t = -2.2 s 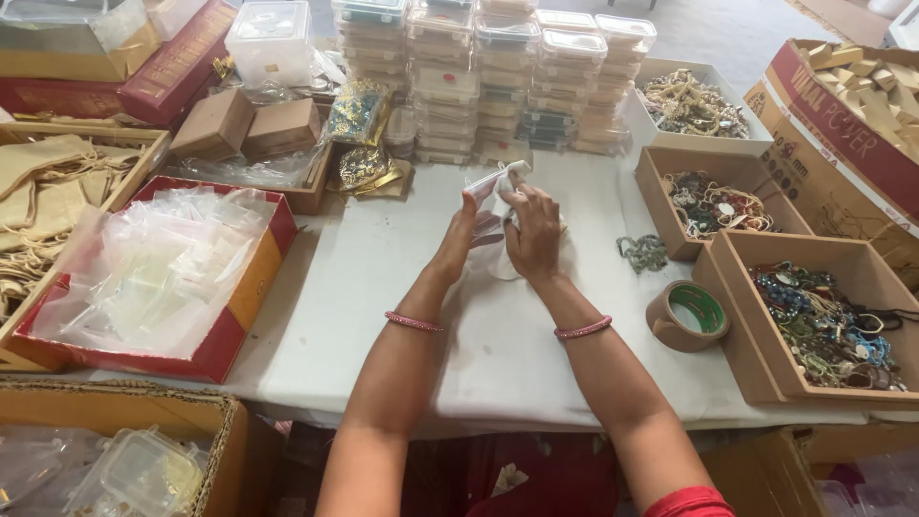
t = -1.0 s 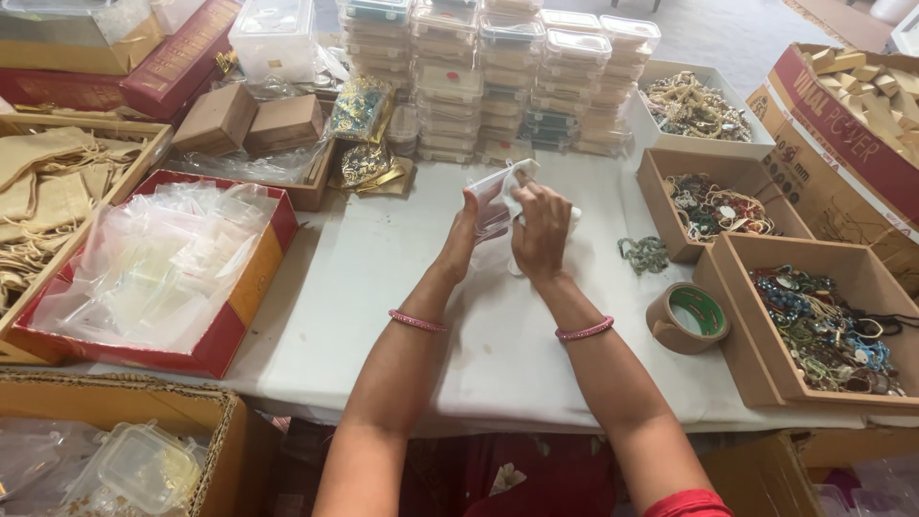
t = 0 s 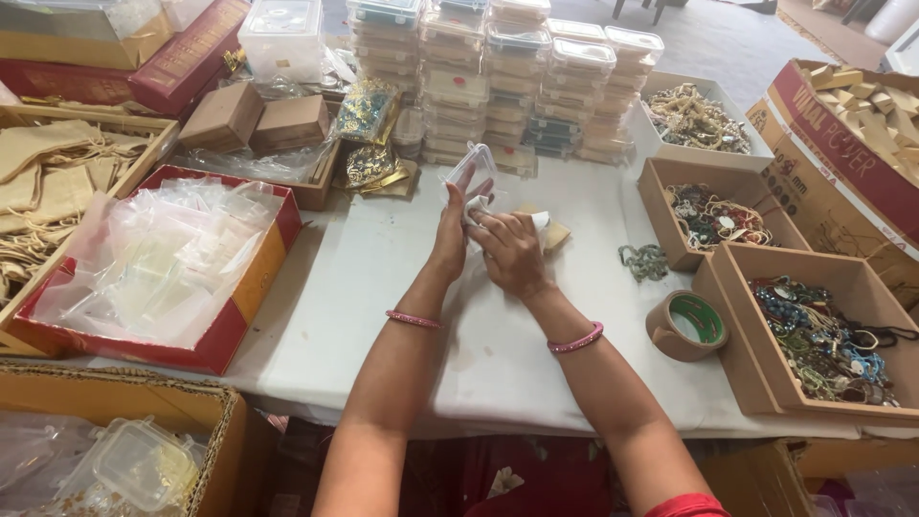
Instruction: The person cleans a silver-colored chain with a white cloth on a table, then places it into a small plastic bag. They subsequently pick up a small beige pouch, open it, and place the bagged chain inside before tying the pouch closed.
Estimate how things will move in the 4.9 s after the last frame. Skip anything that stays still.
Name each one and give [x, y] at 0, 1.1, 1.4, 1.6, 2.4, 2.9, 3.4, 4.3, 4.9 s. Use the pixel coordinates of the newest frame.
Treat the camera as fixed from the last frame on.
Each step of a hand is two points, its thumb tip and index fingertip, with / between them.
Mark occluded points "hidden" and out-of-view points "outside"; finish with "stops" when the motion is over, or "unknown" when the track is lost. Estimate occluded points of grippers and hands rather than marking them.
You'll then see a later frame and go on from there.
clear plastic hinged box: [472, 178] [496, 192] [488, 192] [463, 183] [449, 190] [443, 187] [460, 193] [481, 188] [463, 180]
white cloth: [505, 220] [511, 220] [531, 235] [505, 225] [487, 233] [480, 233] [500, 205] [522, 210] [491, 227]
left hand: [446, 184]/[474, 162] [463, 193]/[499, 189] [468, 190]/[497, 177] [437, 184]/[464, 164] [409, 188]/[437, 174] [435, 190]/[451, 178] [443, 188]/[464, 172] [498, 211]/[455, 163] [444, 185]/[465, 168]
right hand: [487, 243]/[469, 225] [502, 224]/[483, 203] [516, 222]/[509, 195] [492, 244]/[474, 223] [476, 267]/[454, 243] [480, 256]/[456, 243] [483, 230]/[490, 188] [495, 210]/[519, 188] [469, 252]/[462, 216]

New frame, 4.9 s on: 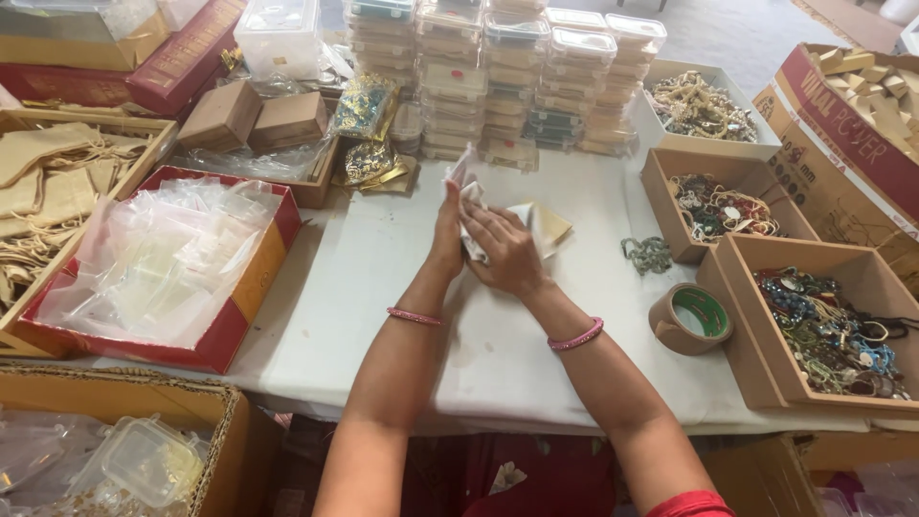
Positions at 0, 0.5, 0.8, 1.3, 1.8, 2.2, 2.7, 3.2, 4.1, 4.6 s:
clear plastic hinged box: [462, 175] [475, 178] [487, 179] [488, 182] [489, 182] [491, 181] [443, 185] [503, 164] [504, 186] [469, 181]
white cloth: [491, 223] [484, 217] [488, 211] [485, 230] [491, 220] [492, 219] [483, 219] [486, 233] [497, 249] [641, 248]
left hand: [444, 181]/[465, 164] [440, 177]/[486, 165] [462, 185]/[499, 180] [444, 178]/[495, 174] [446, 180]/[489, 179] [481, 193]/[493, 173] [409, 175]/[435, 159] [474, 186]/[475, 162] [476, 195]/[480, 172] [452, 186]/[443, 178]
right hand: [470, 248]/[462, 213] [468, 232]/[487, 178] [477, 232]/[473, 190] [471, 240]/[461, 200] [487, 228]/[473, 198] [491, 207]/[499, 173] [457, 238]/[461, 209] [486, 207]/[482, 188] [483, 211]/[473, 226] [562, 207]/[584, 183]

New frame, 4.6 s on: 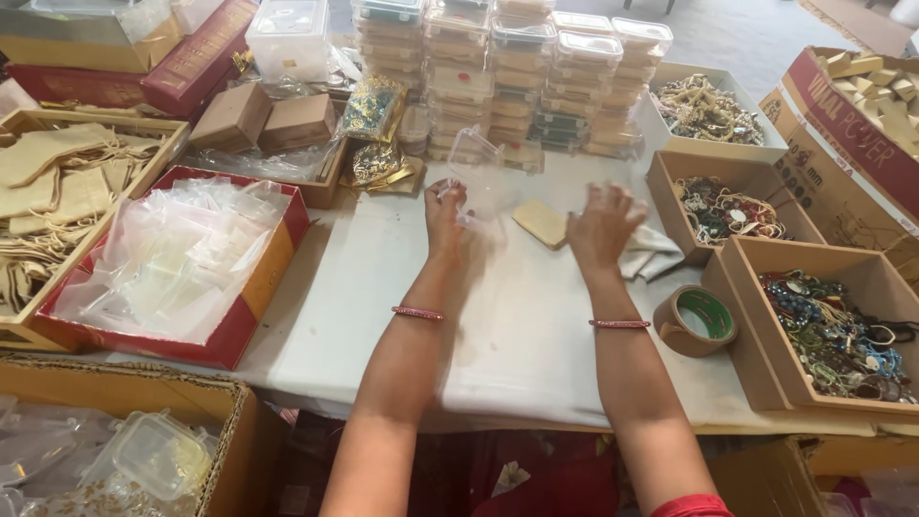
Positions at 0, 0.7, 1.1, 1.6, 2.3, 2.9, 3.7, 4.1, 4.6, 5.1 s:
clear plastic hinged box: [475, 184] [493, 221] [487, 221] [491, 217] [491, 218] [490, 228] stops
white cloth: [646, 251] [622, 232] stops
small beige pouch: [540, 223] [514, 198] [481, 223] [492, 230] [493, 223] [490, 231] stops
left hand: [458, 189]/[449, 181] [462, 212]/[467, 202] [453, 210]/[458, 198] [490, 233]/[486, 230] [491, 237]/[478, 239] [463, 182]/[454, 171] [487, 251]/[468, 239] [483, 257]/[479, 216] [483, 267]/[483, 220] [487, 266]/[484, 216]
right hand: [568, 210]/[589, 186] [535, 209]/[529, 192] [501, 229]/[493, 220] [504, 240]/[503, 231] [505, 237]/[502, 234] [547, 187]/[531, 177] [505, 236]/[507, 227] [512, 240]/[512, 205] [505, 253]/[505, 210] [512, 223]/[506, 211]

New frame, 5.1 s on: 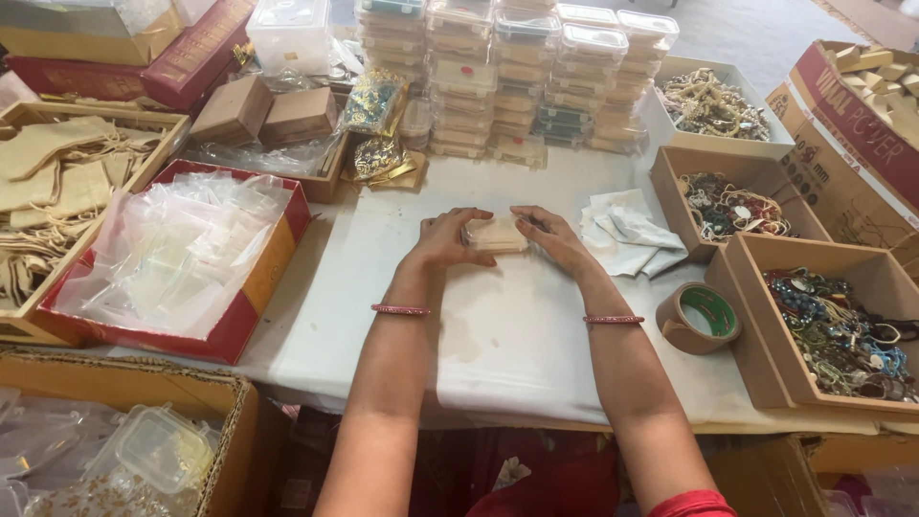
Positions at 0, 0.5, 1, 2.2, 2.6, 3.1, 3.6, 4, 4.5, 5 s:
clear plastic hinged box: [497, 234] [500, 237] [498, 236] [537, 155] [519, 137] [525, 140] stops
small beige pouch: [497, 234] [500, 237] [498, 236] [536, 156] [518, 138] [524, 142] stops
left hand: [491, 267]/[488, 216] [490, 266]/[493, 218] [489, 266]/[493, 218] [507, 257]/[487, 231] [509, 262]/[487, 226] [510, 263]/[490, 227] [511, 264]/[492, 234] [508, 259]/[494, 238] stops
right hand: [516, 223]/[510, 210] [514, 228]/[513, 211] [514, 231]/[508, 216] [549, 168]/[547, 144] [523, 157]/[527, 135] [528, 173]/[540, 135] [534, 186]/[541, 142] [714, 170]/[737, 152] [645, 257]/[648, 212] [668, 265]/[670, 252]

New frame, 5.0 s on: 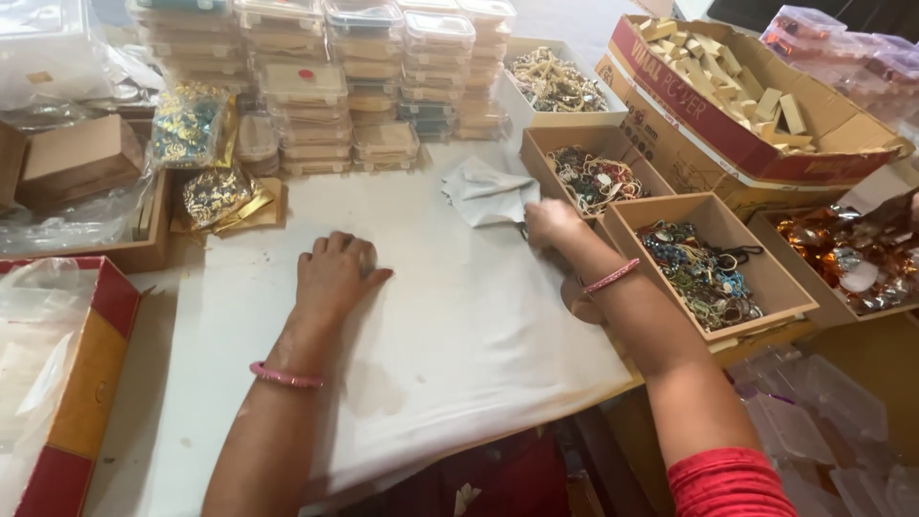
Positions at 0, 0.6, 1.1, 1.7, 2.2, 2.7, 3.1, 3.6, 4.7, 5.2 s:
white cloth: [488, 191] [488, 191] [488, 191] [488, 191] [488, 191] [488, 191] [488, 191] [488, 191] [517, 218] [431, 234]
silver-green chain: hidden [399, 275] [426, 293] [403, 277] [421, 278] [400, 255] [387, 259] [348, 256] [459, 247] [382, 259]
silver-green chain: hidden hidden [530, 242] [486, 262] [438, 284] [502, 260] [549, 243] stops
left hand: [388, 272]/[367, 251] [354, 240]/[352, 231] [421, 286]/[415, 258] [405, 279]/[401, 248] [427, 287]/[425, 277] [394, 237]/[398, 230] [337, 243]/[331, 225] [417, 272]/[429, 262] [456, 196]/[456, 191] [340, 257]/[333, 246]
right hand: [538, 237]/[536, 224] [417, 217]/[415, 198] [439, 227]/[449, 205] [454, 247]/[451, 234] [412, 255]/[399, 241] [523, 201]/[523, 201] [450, 227]/[463, 198] [451, 225]/[461, 210] [450, 229]/[450, 219] [411, 244]/[397, 216]

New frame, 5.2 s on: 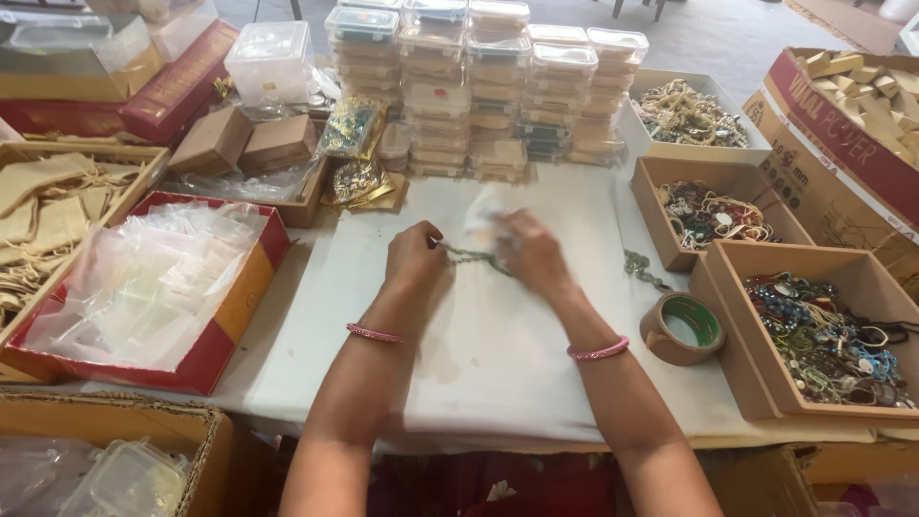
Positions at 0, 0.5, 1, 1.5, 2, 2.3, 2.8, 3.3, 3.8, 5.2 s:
white cloth: [491, 218] [566, 229] [524, 243] [484, 253] [511, 213] [481, 245] [518, 213] [547, 236] [498, 231] [502, 234]
left hand: [440, 248]/[438, 238] [433, 254]/[428, 245] [437, 252]/[438, 246] [453, 268]/[449, 265] [449, 264]/[435, 250] stops
right hand: [502, 246]/[494, 219] [552, 240]/[548, 234] [536, 256]/[528, 251] [486, 268]/[476, 257] [516, 243]/[518, 224] [482, 267]/[479, 257] [535, 236]/[522, 219] [557, 244]/[547, 240] [524, 251]/[513, 247] [506, 240]/[514, 237]

